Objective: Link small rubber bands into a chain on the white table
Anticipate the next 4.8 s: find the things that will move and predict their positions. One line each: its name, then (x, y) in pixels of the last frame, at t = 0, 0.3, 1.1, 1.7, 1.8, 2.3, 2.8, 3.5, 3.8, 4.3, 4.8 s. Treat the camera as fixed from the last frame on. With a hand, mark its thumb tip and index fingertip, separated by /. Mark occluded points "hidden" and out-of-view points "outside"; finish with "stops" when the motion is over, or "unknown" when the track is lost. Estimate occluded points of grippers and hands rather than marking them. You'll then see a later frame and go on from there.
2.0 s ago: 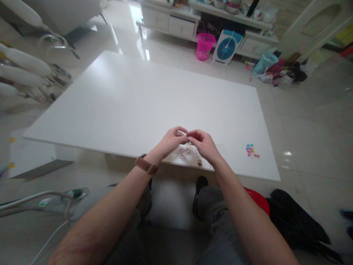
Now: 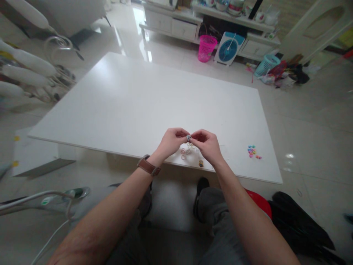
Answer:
bunch of blue-green rubber bands: (189, 138) (188, 136) (184, 130) (183, 128) (182, 128) (184, 129) (184, 129) (189, 136) (188, 135) (189, 137) (191, 137)
left hand: (190, 139)/(191, 137) (192, 137)/(193, 135) (188, 129)/(186, 129) (187, 127)/(184, 128) (187, 127)/(184, 127) (187, 128)/(184, 128) (187, 128)/(184, 128) (192, 137)/(191, 136) (191, 136)/(190, 135) (192, 136)/(192, 137) (196, 138)/(192, 139)
right hand: (187, 139)/(191, 139) (188, 138)/(189, 137) (193, 140)/(192, 140) (191, 151)/(189, 151) (191, 151)/(189, 150) (190, 155)/(187, 156) (191, 150)/(189, 151) (190, 136)/(192, 137) stops

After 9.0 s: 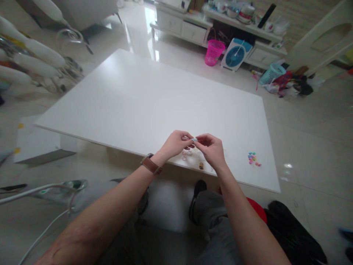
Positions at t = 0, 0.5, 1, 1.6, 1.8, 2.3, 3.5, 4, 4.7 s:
bunch of blue-green rubber bands: (194, 140) (194, 140) (196, 139) (195, 141) (196, 141) (204, 144) hidden (201, 148) (201, 148)
thin white stick: (187, 138) hidden hidden hidden hidden (184, 136) (183, 137) (183, 136) (179, 134)
left hand: (195, 143)/(195, 143) (194, 142)/(195, 143) (195, 141)/(196, 142) (196, 143)/(195, 145) (197, 144)/(196, 146) (194, 139)/(194, 138) (189, 139)/(191, 140) (188, 138)/(190, 138) (185, 137)/(187, 137)
right hand: (193, 142)/(195, 140) (193, 141)/(195, 140) (193, 140)/(195, 139) (194, 142)/(195, 139) (194, 143)/(196, 140) (206, 143)/(207, 139) (195, 156)/(194, 159) (206, 147)/(206, 149) (197, 141)/(197, 143)

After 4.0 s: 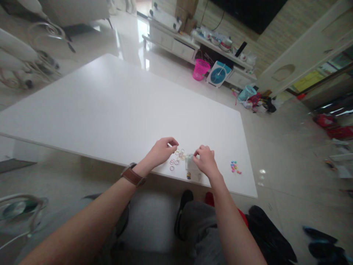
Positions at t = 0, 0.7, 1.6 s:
right hand: (193, 156)/(193, 158) (184, 150)/(185, 152) (193, 154)/(192, 156)

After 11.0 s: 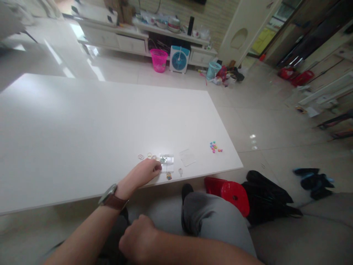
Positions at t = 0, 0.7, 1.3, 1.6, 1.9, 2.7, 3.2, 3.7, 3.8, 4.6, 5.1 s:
left hand: (158, 171)/(160, 174) (149, 163)/(153, 160) (149, 163)/(149, 166) (150, 162)/(150, 166) (151, 161)/(150, 166) (151, 167)/(151, 171) (151, 166)/(151, 171) (151, 167)/(151, 170) (152, 163)/(152, 167) (155, 162)/(153, 166) (153, 160)/(151, 164)

